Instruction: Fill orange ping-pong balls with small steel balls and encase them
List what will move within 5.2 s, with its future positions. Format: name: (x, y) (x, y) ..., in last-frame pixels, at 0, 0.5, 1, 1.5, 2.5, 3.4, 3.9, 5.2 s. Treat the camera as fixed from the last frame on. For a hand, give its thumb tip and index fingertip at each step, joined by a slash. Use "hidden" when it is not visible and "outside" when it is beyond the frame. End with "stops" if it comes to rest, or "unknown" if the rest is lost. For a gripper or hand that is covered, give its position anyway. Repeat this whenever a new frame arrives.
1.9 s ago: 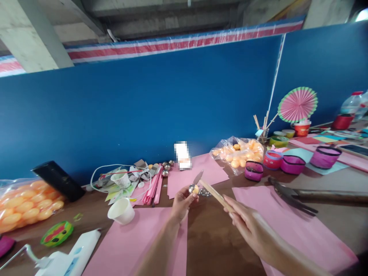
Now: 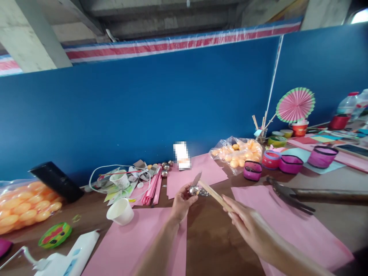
small hammer with pale wooden handle: (225, 205) (250, 192) (256, 194) (261, 195) stops
left hand: (198, 197)/(193, 184) (197, 196)/(193, 185) (195, 195)/(193, 183) (188, 189)/(188, 182) (187, 189)/(188, 181) (191, 189)/(189, 184) stops
right hand: (232, 213)/(222, 198) (252, 193)/(241, 180) unknown

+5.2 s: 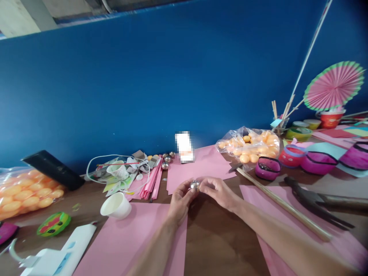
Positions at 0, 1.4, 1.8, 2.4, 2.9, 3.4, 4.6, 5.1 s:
right hand: (201, 187)/(202, 192) (201, 188)/(202, 191) (201, 187)/(202, 188) (200, 186)/(200, 186) (213, 177)/(212, 180) (213, 185)/(212, 188) (205, 183)/(206, 186) (203, 185)/(203, 187)

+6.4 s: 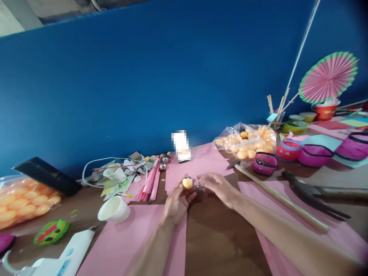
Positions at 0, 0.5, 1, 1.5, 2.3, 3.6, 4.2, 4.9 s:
orange ping-pong ball partly covered in metal: (187, 182) (190, 184) (192, 183) (192, 185) stops
left hand: (183, 184)/(185, 174) (189, 187)/(187, 175) (192, 189)/(188, 177) (194, 190)/(189, 180) stops
right hand: (201, 181)/(201, 182) (200, 184)/(200, 186) (198, 186)/(198, 189) (198, 187)/(197, 189) (198, 187)/(198, 190) (199, 188)/(201, 188) (199, 188)/(194, 182) (199, 189)/(196, 182)

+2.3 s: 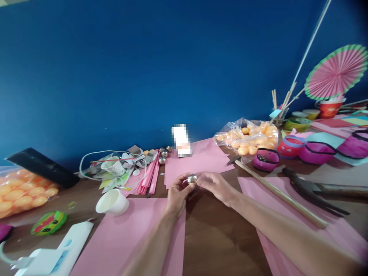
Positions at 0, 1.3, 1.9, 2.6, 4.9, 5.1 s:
small hammer with pale wooden handle: (276, 192) (276, 192) (276, 192) (276, 192) (280, 195) (286, 196)
orange ping-pong ball partly covered in metal: (192, 180) (193, 181) (194, 181) (194, 181) (175, 182) (170, 176)
left hand: (194, 185)/(189, 174) (196, 186)/(191, 175) (196, 186)/(192, 174) (196, 187)/(192, 174) (170, 193)/(165, 164) (160, 188)/(160, 157)
right hand: (198, 182)/(198, 185) (200, 183)/(201, 183) (199, 183)/(195, 176) (199, 183)/(196, 177) (290, 197)/(270, 190) (282, 199)/(265, 188)

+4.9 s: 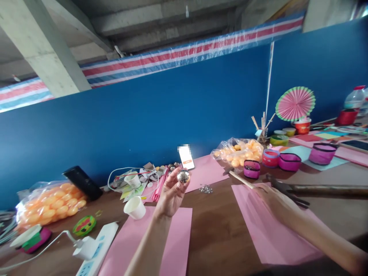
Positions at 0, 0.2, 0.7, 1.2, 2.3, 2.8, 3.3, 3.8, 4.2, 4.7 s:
small hammer with pale wooden handle: (260, 192) (262, 192) (260, 191) (255, 190) (226, 201) (225, 201) (223, 203) stops
orange ping-pong ball partly covered in metal: (183, 178) (181, 172) (190, 170) (193, 195) (191, 189) (192, 186) (192, 188) (191, 188) stops
left hand: (181, 183)/(177, 168) (176, 177)/(175, 163) (187, 168)/(190, 169) (195, 197)/(191, 189) (194, 190)/(189, 184) (193, 187)/(191, 182) (191, 187)/(189, 182) stops
right hand: (268, 195)/(254, 191) (261, 195)/(249, 189) (253, 201)/(242, 195) (262, 191)/(251, 183) (235, 212)/(227, 203) (231, 210)/(228, 213) (229, 212)/(229, 217) (230, 212)/(229, 218) stops

